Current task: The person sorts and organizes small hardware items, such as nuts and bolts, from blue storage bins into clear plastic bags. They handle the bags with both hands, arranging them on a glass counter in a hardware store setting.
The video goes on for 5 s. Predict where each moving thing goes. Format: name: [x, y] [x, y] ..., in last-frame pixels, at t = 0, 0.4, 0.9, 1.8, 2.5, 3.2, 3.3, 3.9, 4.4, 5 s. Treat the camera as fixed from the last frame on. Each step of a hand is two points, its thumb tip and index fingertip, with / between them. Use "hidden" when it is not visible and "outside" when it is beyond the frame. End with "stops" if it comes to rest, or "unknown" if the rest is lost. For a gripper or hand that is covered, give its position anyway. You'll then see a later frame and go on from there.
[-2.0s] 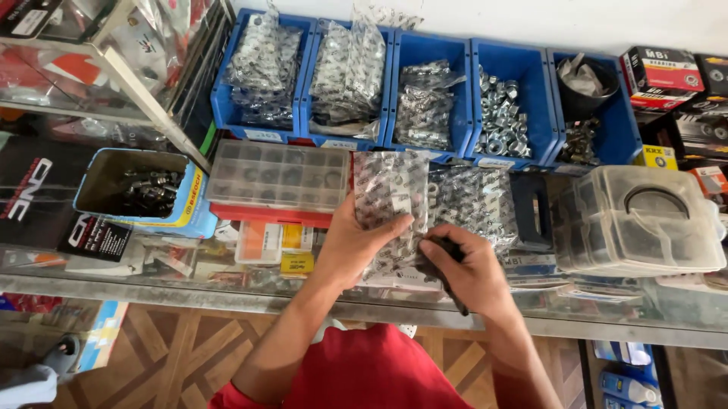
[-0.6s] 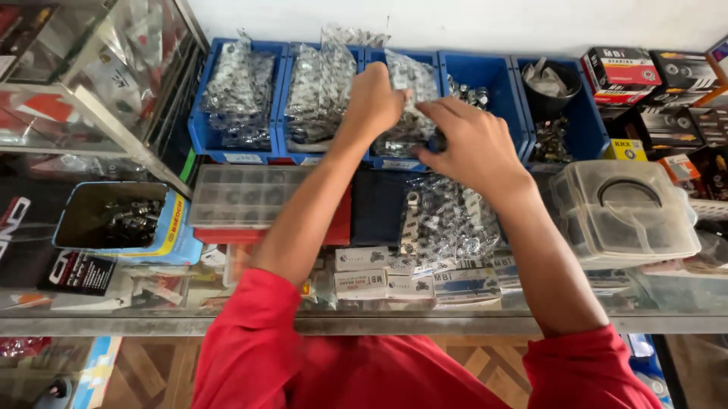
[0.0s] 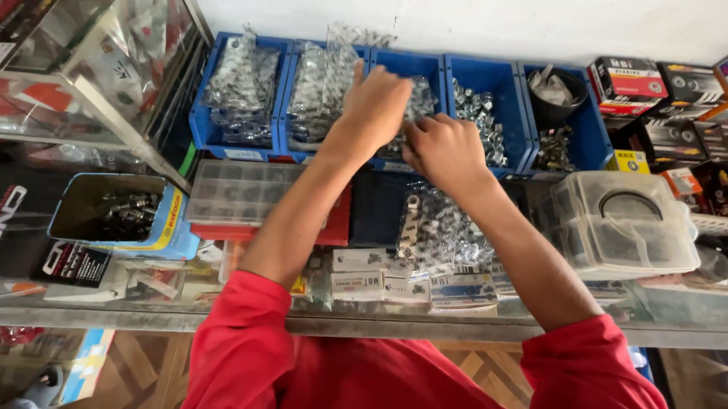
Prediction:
clear plastic bag of metal parts: [438, 229] [438, 229] [430, 216] [356, 201] [345, 184] [362, 193] [357, 205] [403, 204] [385, 191] [359, 197]
dark wiping cloth: [431, 142] [426, 144] [459, 225] [379, 209] [400, 220] [377, 212] [388, 263] [370, 242] [359, 223] [346, 240]
left hand: [396, 112]/[400, 102] [388, 131]/[407, 104] [413, 157]/[416, 137] [376, 225]/[377, 229] [339, 212]/[342, 196] [349, 218]/[368, 212] [346, 216]/[359, 219] [363, 204]/[376, 187] [353, 232]/[369, 208] [331, 257]/[329, 215]
right hand: [409, 139]/[416, 127] [413, 143]/[410, 118] [437, 229]/[453, 231] [386, 219]/[375, 181] [364, 244]/[337, 224] [375, 251]/[357, 225] [396, 253]/[395, 222] [362, 295]/[367, 227] [354, 302]/[359, 207] [337, 318]/[348, 229]

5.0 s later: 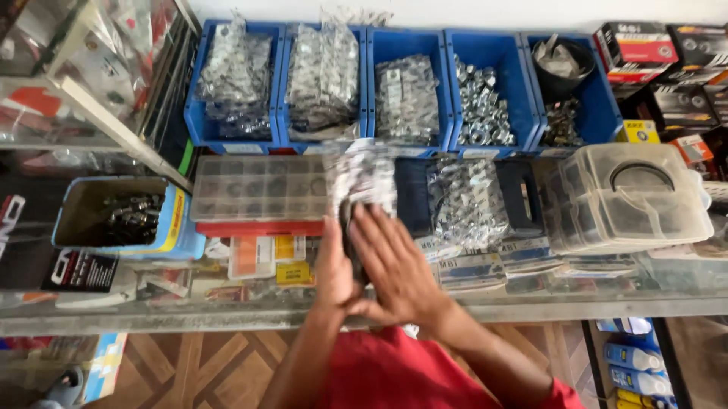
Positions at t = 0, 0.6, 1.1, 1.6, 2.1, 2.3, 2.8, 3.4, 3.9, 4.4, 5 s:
clear plastic bag of metal parts: [363, 187] [389, 190] [414, 192] [416, 216] [406, 164] [422, 132] [409, 83] [402, 85] [406, 99] stops
clear plastic bag of metal parts: [468, 203] [468, 203] [468, 203] [468, 203] [468, 203] [468, 203] [468, 203] [468, 203] [477, 189] [473, 197] [414, 226]
dark wiping cloth: [353, 233] [414, 267] [431, 258] [460, 236] [425, 249] [431, 226] [423, 158] [498, 182] [505, 237] [502, 251] [459, 243]
left hand: [337, 249]/[331, 207] [389, 224]/[369, 186] [418, 224]/[409, 189] [431, 239]/[424, 216] [418, 192]/[404, 176] [436, 171]/[411, 143] [400, 107]/[407, 100] [388, 115]/[401, 96] [444, 209]/[445, 189] [441, 222]/[435, 191] [425, 237]/[429, 224]
right hand: [348, 312]/[353, 222] [412, 261]/[418, 214] [422, 243]/[433, 245] [431, 193]/[438, 189] [418, 226]/[421, 207] [426, 187]/[426, 179] [409, 101]/[413, 107] [487, 168]/[501, 148] [469, 217]/[500, 207] [489, 215]/[496, 217] [436, 206]/[440, 208]

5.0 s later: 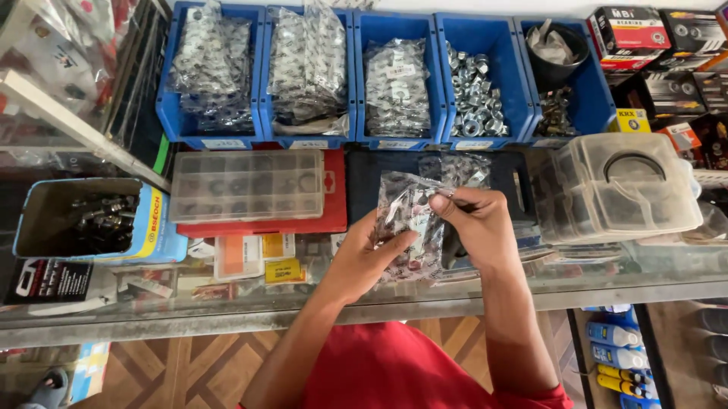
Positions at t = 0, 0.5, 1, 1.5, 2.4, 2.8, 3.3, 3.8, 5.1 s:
clear plastic bag of metal parts: [409, 225] [389, 217] [386, 208] [371, 197] [380, 179] [381, 174] [368, 158] [412, 174] [328, 208]
dark wiping cloth: [453, 236] [442, 251] [431, 262] [385, 211] [359, 208] [376, 218] [393, 199] [445, 219] [431, 238]
left hand: [419, 234]/[422, 219] [400, 217]/[400, 205] [397, 207]/[394, 201] [387, 216]/[379, 187] [319, 203]/[369, 178] [354, 211]/[361, 194] [345, 181]/[356, 177] [411, 203]/[398, 182] [344, 195]/[392, 190]
right hand: [429, 199]/[432, 201] [411, 241]/[420, 215] [423, 243]/[420, 222] [398, 209]/[397, 168] [335, 305]/[346, 188] [358, 262]/[393, 187] [388, 238]/[400, 196] [448, 190]/[433, 169] [445, 222]/[448, 207]

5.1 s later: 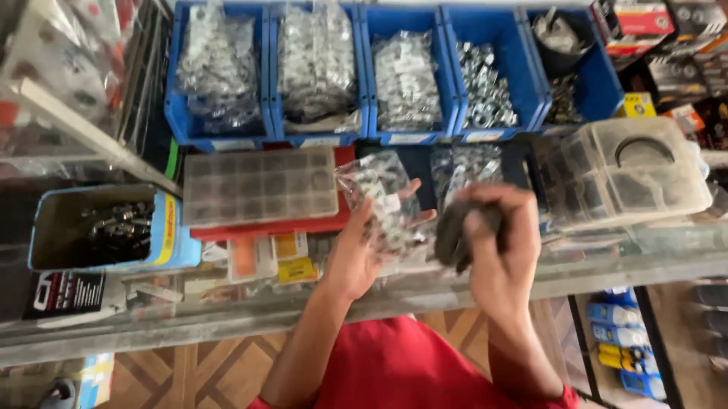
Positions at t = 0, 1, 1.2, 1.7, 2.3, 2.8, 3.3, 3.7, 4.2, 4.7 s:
clear plastic bag of metal parts: [384, 207] [352, 226] [384, 215] [369, 223] [425, 235] [417, 226] [404, 195] [408, 153] [415, 67] [409, 59]
dark wiping cloth: [458, 231] [359, 251] [369, 259] [392, 278] [514, 242] [490, 272] [439, 243] [453, 205] [456, 104] [449, 87]
left hand: [366, 189]/[411, 182] [337, 225]/[349, 221] [351, 226]/[383, 212] [359, 235]/[386, 193] [404, 228]/[432, 216] [400, 230]/[401, 218] [395, 187]/[401, 201] [406, 134]/[403, 140] [418, 83]/[399, 34] [403, 101]/[411, 74]
right hand: [473, 214]/[477, 198] [356, 281]/[360, 234] [356, 288]/[359, 232] [404, 322]/[393, 272] [521, 256]/[509, 225] [487, 276]/[483, 279] [421, 237]/[425, 221] [408, 225]/[455, 143] [426, 115]/[434, 87] [433, 101]/[433, 87]

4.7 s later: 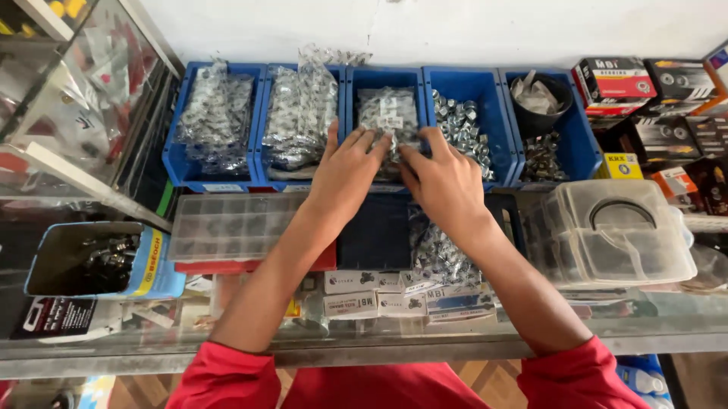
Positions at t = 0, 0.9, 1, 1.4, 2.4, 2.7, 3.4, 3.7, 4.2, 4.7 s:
clear plastic bag of metal parts: [441, 252] [444, 234] [449, 237] [453, 236] [393, 227] [378, 236] [394, 297] [414, 282] [403, 299] [410, 298]
dark wiping cloth: [419, 151] [470, 256] [471, 263] [462, 293] [397, 227] [374, 255] [392, 273] [399, 282] [412, 297] [439, 352]
left hand: [379, 161]/[387, 137] [423, 265]/[419, 240] [422, 266]/[423, 240] [439, 263]/[446, 245] [387, 246]/[398, 208] [367, 237]/[374, 206] [393, 303]/[404, 284] [377, 291]/[395, 295] [399, 310]/[412, 294] [394, 304]/[407, 283]
right hand: [404, 163]/[404, 151] [432, 265]/[486, 234] [437, 267]/[481, 239] [445, 261]/[454, 251] [404, 241]/[397, 207] [385, 286]/[372, 253] [399, 291]/[390, 269] [381, 313]/[371, 287] [422, 313]/[418, 281] [402, 349]/[414, 331]

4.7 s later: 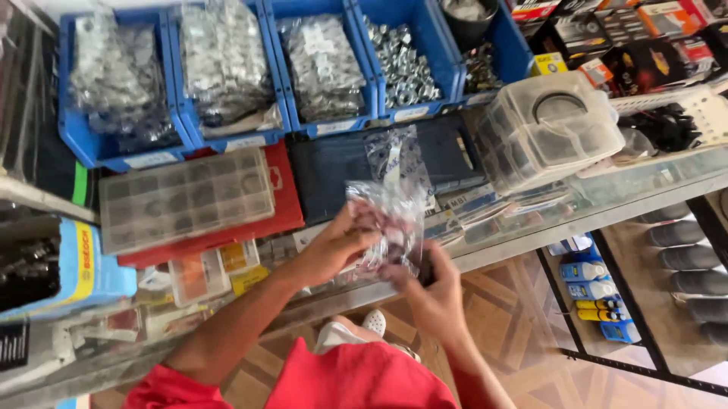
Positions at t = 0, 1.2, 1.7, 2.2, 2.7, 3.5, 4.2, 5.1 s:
clear plastic bag of metal parts: [386, 229] [368, 198] [371, 228] [378, 211] [372, 213] [382, 222] [378, 209] [374, 206]
dark wiping cloth: [425, 268] [364, 227] [366, 184] [397, 189] [413, 243] [416, 185] [416, 199] [417, 196]
left hand: [371, 238]/[379, 216] [351, 208]/[367, 188] [364, 217]/[381, 206] [367, 223]/[372, 207] [382, 242]/[381, 218] [386, 250]/[391, 230] [382, 257]/[378, 210] [380, 250]/[374, 212]
right hand: [391, 277]/[397, 256] [372, 253]/[365, 217] [375, 205]/[363, 173] [407, 203]/[399, 167] [418, 212]/[409, 184] [382, 199]/[386, 176] [385, 184]/[392, 172] [381, 191]/[387, 168]

